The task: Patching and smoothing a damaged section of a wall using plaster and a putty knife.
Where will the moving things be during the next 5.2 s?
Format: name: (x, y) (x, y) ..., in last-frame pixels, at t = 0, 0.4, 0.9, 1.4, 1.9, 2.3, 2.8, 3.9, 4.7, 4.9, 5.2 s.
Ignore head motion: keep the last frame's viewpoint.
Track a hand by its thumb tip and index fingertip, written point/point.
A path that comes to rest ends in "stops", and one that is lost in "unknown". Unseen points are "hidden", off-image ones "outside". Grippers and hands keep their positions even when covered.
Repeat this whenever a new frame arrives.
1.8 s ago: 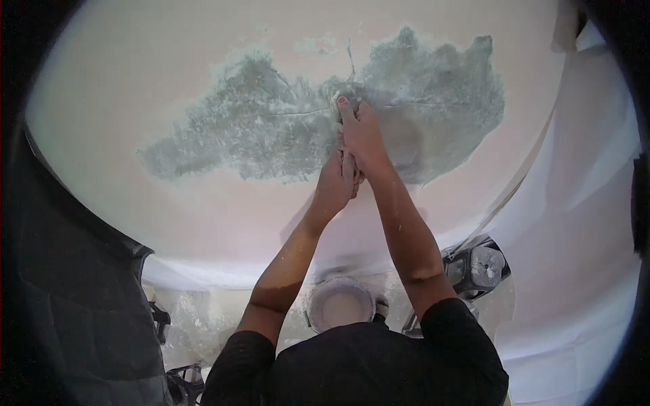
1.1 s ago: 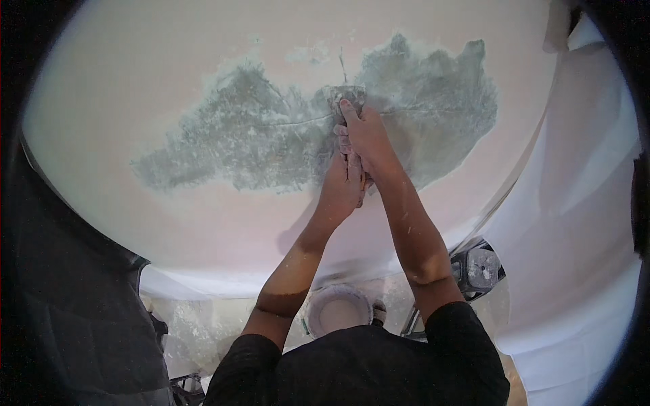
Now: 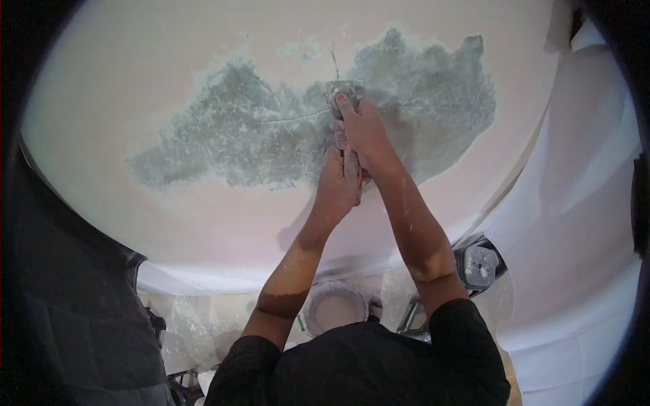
putty knife with orange handle: (348, 118) (349, 120) (348, 121) (353, 109) (379, 181) (414, 169) (389, 94) stops
left hand: (349, 147)/(356, 161) (349, 146)/(356, 161) (349, 146)/(357, 159) (358, 137)/(362, 149) (359, 173)/(356, 154) (361, 129)/(358, 122) (401, 125)/(402, 143) (393, 117)/(401, 137) (391, 115)/(401, 136) stops
right hand: (339, 98)/(341, 112) (337, 101)/(342, 115) (337, 99)/(342, 115) (344, 86)/(348, 104) (362, 179)/(369, 189) (410, 168)/(408, 173) (373, 70)/(375, 78) (375, 66)/(378, 76) stops

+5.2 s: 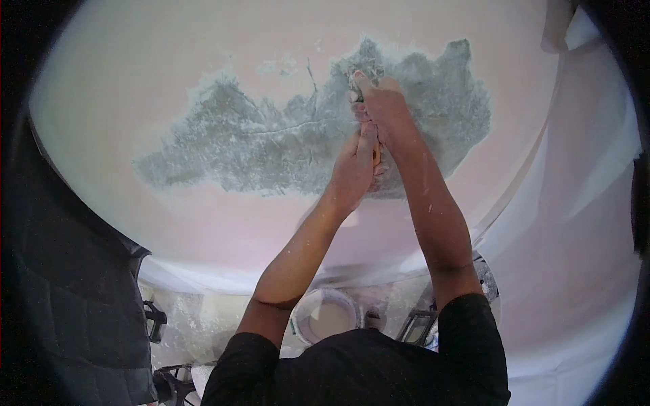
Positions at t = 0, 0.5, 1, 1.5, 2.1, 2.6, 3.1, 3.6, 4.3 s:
putty knife with orange handle: (367, 101) (366, 102) (366, 99) (363, 101) (364, 99) (357, 101) (356, 99) (355, 102) (350, 90)
left hand: (366, 122)/(379, 146) (366, 120)/(374, 148) (365, 116)/(377, 143) (361, 120)/(368, 151) (360, 117)/(368, 144) (355, 121)/(363, 148) (351, 122)/(363, 146) (353, 123)/(358, 152) (345, 113)/(358, 140)
right hand: (354, 72)/(356, 85) (352, 72)/(358, 89) (349, 72)/(358, 85) (350, 72)/(357, 87) (349, 69)/(349, 90) (344, 76)/(350, 90) (345, 72)/(349, 86) (345, 72)/(352, 87) (341, 64)/(348, 81)

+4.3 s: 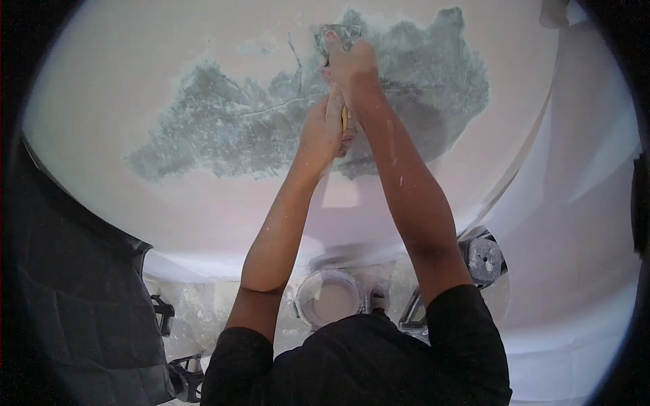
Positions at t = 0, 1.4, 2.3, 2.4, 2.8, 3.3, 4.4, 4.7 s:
putty knife with orange handle: (339, 65) (347, 74) (372, 91) (391, 106) (400, 157) (417, 177) (402, 78) (402, 83)
left hand: (334, 88)/(349, 115) (347, 92)/(354, 122) (375, 110)/(383, 140) (385, 127)/(393, 157) (391, 164)/(399, 190) (407, 188)/(418, 207) (379, 76)/(372, 63) (377, 79)/(390, 49)
right hand: (328, 39)/(337, 57) (331, 48)/(341, 64) (366, 60)/(365, 75) (378, 85)/(380, 95) (419, 186)/(405, 177) (421, 192)/(404, 178) (397, 59)/(396, 69) (397, 61)/(396, 72)

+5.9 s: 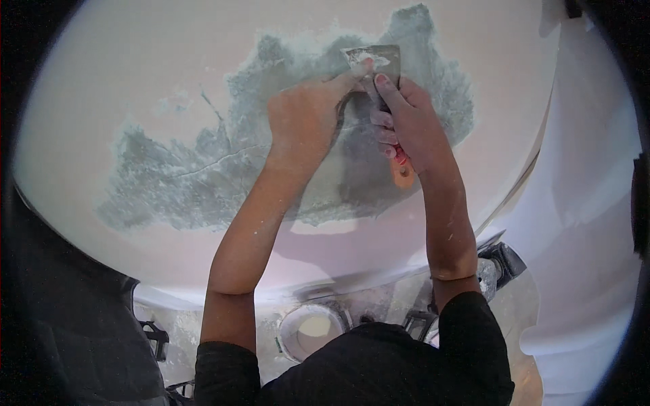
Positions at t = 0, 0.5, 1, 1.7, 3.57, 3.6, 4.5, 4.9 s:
putty knife with orange handle: (385, 110) (400, 109) (399, 104) (401, 100) (417, 83) (417, 82) (419, 81) (424, 78)
left hand: (341, 95)/(370, 65) (356, 84)/(376, 59) (361, 82)/(378, 59) (364, 81)/(378, 59) (347, 113)/(345, 106) (347, 113)/(345, 107) (345, 111)/(342, 112) (339, 84)/(344, 68)
right hand: (379, 76)/(379, 100) (391, 76)/(389, 97) (391, 74)/(394, 97) (390, 69)/(393, 91) (405, 79)/(413, 38) (403, 78)/(411, 37) (402, 79)/(409, 44) (405, 76)/(410, 43)

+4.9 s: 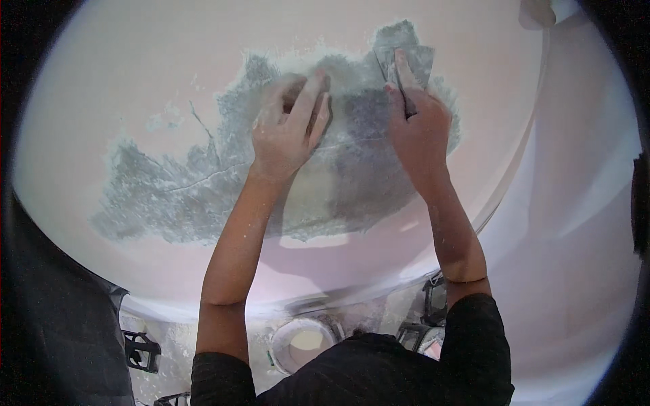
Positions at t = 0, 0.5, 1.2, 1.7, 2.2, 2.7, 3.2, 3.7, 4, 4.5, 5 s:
putty knife with orange handle: (408, 95) (393, 105) (391, 98) (400, 93) (402, 93) (393, 97) (394, 97) (403, 93) (403, 93) (384, 101) (393, 98)
left hand: (325, 103)/(330, 87) (321, 86)/(325, 63) (318, 93)/(325, 65) (319, 92)/(322, 63) (315, 94)/(317, 65) (303, 101)/(300, 74) (303, 93)/(303, 69) (310, 92)/(311, 66) (312, 95)/(311, 62) (314, 93)/(312, 73) (304, 95)/(306, 90)
right hand: (390, 93)/(395, 60) (375, 105)/(378, 67) (373, 106)/(373, 70) (380, 100)/(379, 67) (386, 97)/(390, 65) (377, 110)/(375, 69) (377, 108)/(375, 73) (386, 100)/(382, 81) (382, 104)/(378, 84) (364, 111)/(364, 76) (375, 102)/(371, 82)

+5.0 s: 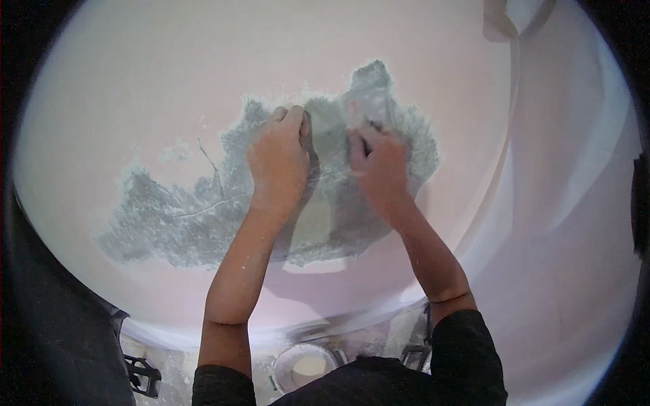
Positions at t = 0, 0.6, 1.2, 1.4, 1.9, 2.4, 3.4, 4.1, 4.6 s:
putty knife with orange handle: (371, 130) (363, 135) (381, 121) (373, 120) (363, 115) (358, 113) (362, 110) (363, 109) (368, 105)
right hand: (355, 134)/(351, 117) (339, 146)/(335, 117) (369, 118)/(373, 105) (363, 114)/(361, 104) (351, 114)/(346, 103) (346, 109)/(342, 100) (362, 115)/(351, 101) (350, 109)/(350, 101) (349, 106)/(352, 100)

